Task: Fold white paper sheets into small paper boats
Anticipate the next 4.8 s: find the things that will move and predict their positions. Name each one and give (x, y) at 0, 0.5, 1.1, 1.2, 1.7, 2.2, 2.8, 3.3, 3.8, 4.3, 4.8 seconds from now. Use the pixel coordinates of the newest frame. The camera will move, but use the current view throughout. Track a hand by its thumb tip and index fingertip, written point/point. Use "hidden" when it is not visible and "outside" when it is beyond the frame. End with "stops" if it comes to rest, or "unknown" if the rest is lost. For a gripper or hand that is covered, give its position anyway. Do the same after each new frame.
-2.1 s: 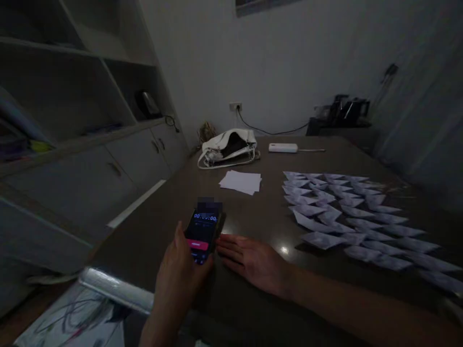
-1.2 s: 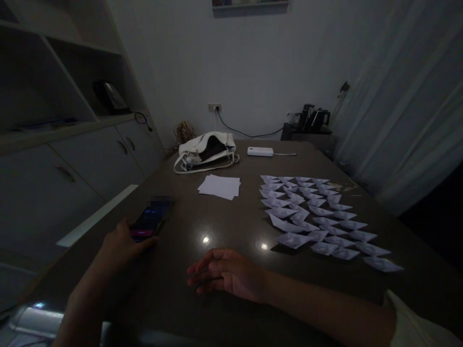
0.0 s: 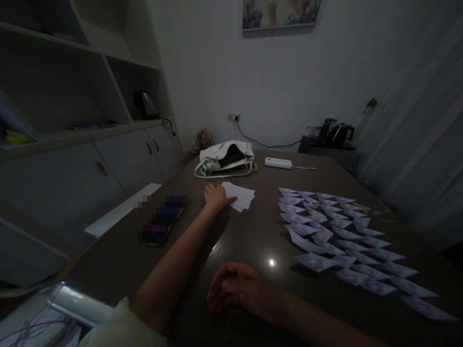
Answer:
stack of white paper sheets: (237, 196) (230, 203) (211, 202) (207, 200) (205, 199) (211, 199) stops
left hand: (231, 196)/(217, 186) (217, 194)/(214, 189) (226, 218)/(232, 209) (218, 217)/(224, 210) (217, 204)/(215, 199) (217, 213)/(219, 200) (216, 216)/(223, 209) (216, 215)/(222, 208) (217, 207)/(219, 207) unknown

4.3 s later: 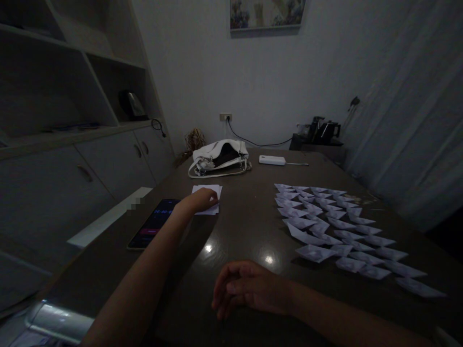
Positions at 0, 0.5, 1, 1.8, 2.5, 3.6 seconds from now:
bunch of white paper boats: (331, 227) (331, 227) (331, 227) (331, 227) (331, 227) (325, 207)
right hand: (227, 290)/(217, 291) (227, 291)/(217, 292) (227, 291)/(217, 292) (226, 288)/(217, 291) (223, 295)/(215, 298) (259, 191)/(254, 184)

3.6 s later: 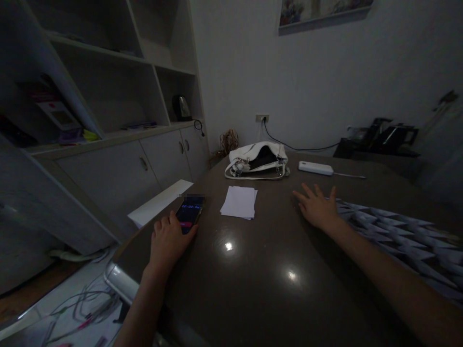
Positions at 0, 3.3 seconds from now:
black smartphone: (188, 214) (183, 224)

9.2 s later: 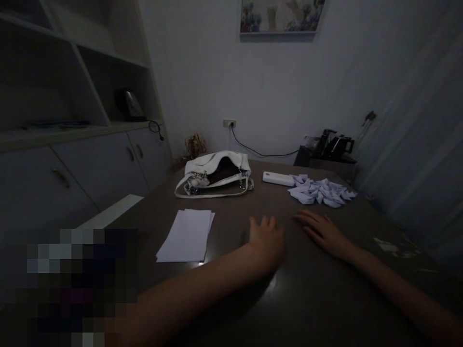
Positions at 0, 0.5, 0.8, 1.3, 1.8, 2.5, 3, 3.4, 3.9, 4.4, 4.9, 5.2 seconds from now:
stack of white paper sheets: (187, 235) (187, 235) (188, 236) (179, 250) stops
single white paper sheet: hidden hidden hidden (198, 241) outside outside outside outside outside outside outside outside
left hand: (288, 248)/(282, 232) (193, 272)/(199, 235) (188, 256)/(194, 247) (202, 258)/(203, 255) outside (216, 274)/(212, 262) outside/(268, 312) outside/(269, 320) outside/(271, 321) outside/(283, 339) outside/(265, 334) outside/(269, 336)
right hand: (307, 223)/(298, 212) (289, 220)/(285, 216) (290, 290)/(279, 275) (297, 334)/(287, 296) outside outside outside outside outside outside/(300, 346) outside/(308, 340) outside/(309, 346)

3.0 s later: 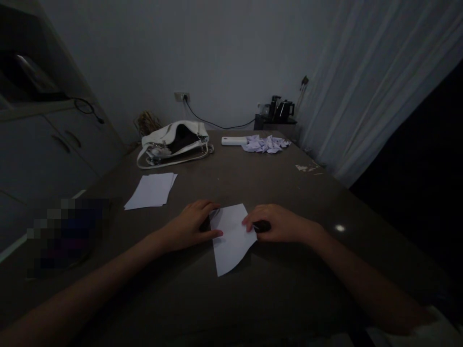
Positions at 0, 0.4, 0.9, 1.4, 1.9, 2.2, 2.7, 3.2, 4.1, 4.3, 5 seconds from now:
single white paper sheet: (232, 236) (230, 222) (230, 227) (232, 227) (233, 218) (235, 219) (228, 245) (227, 242) (226, 246) (225, 242) (227, 230)
left hand: (222, 233)/(223, 208) (219, 217)/(222, 210) (222, 230)/(225, 212) (224, 228)/(227, 210) (223, 213)/(219, 214) (222, 216)/(222, 215) (228, 227)/(227, 235) (227, 225)/(222, 236) (225, 231)/(219, 240) (225, 225)/(219, 236) (226, 216)/(226, 224)
right hand: (254, 237)/(248, 234) (243, 218)/(250, 223) (241, 217)/(245, 216) (239, 214)/(238, 213) (242, 208)/(243, 209) (242, 208)/(243, 211) (234, 225)/(242, 230) (235, 219)/(238, 225) (233, 228)/(239, 232) (233, 222)/(237, 226) (239, 207)/(241, 218)

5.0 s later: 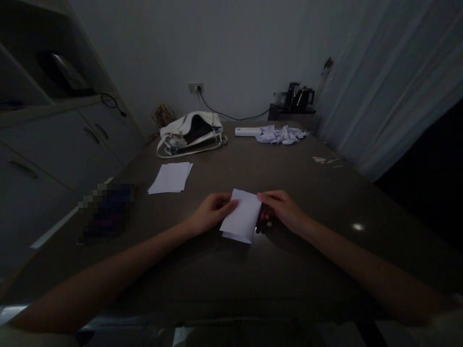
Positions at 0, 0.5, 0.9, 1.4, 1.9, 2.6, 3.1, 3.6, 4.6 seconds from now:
single white paper sheet: (242, 215) (243, 213) (242, 209) (241, 203) (241, 219) (258, 231) (248, 228) (244, 221) (244, 225)
left hand: (242, 201)/(240, 209) (242, 200)/(242, 205) (239, 197)/(238, 204) (237, 193)/(235, 200) (239, 197)/(236, 200) (249, 217)/(244, 222) (242, 212)/(234, 218) (241, 208)/(239, 210) (240, 211)/(241, 213)
right hand: (254, 194)/(255, 205) (250, 199)/(257, 216) (248, 202)/(254, 220) (244, 210)/(255, 227) (248, 231)/(264, 242) (252, 216)/(247, 216) (259, 214)/(261, 215) (259, 206)/(258, 207) (249, 210)/(249, 213)

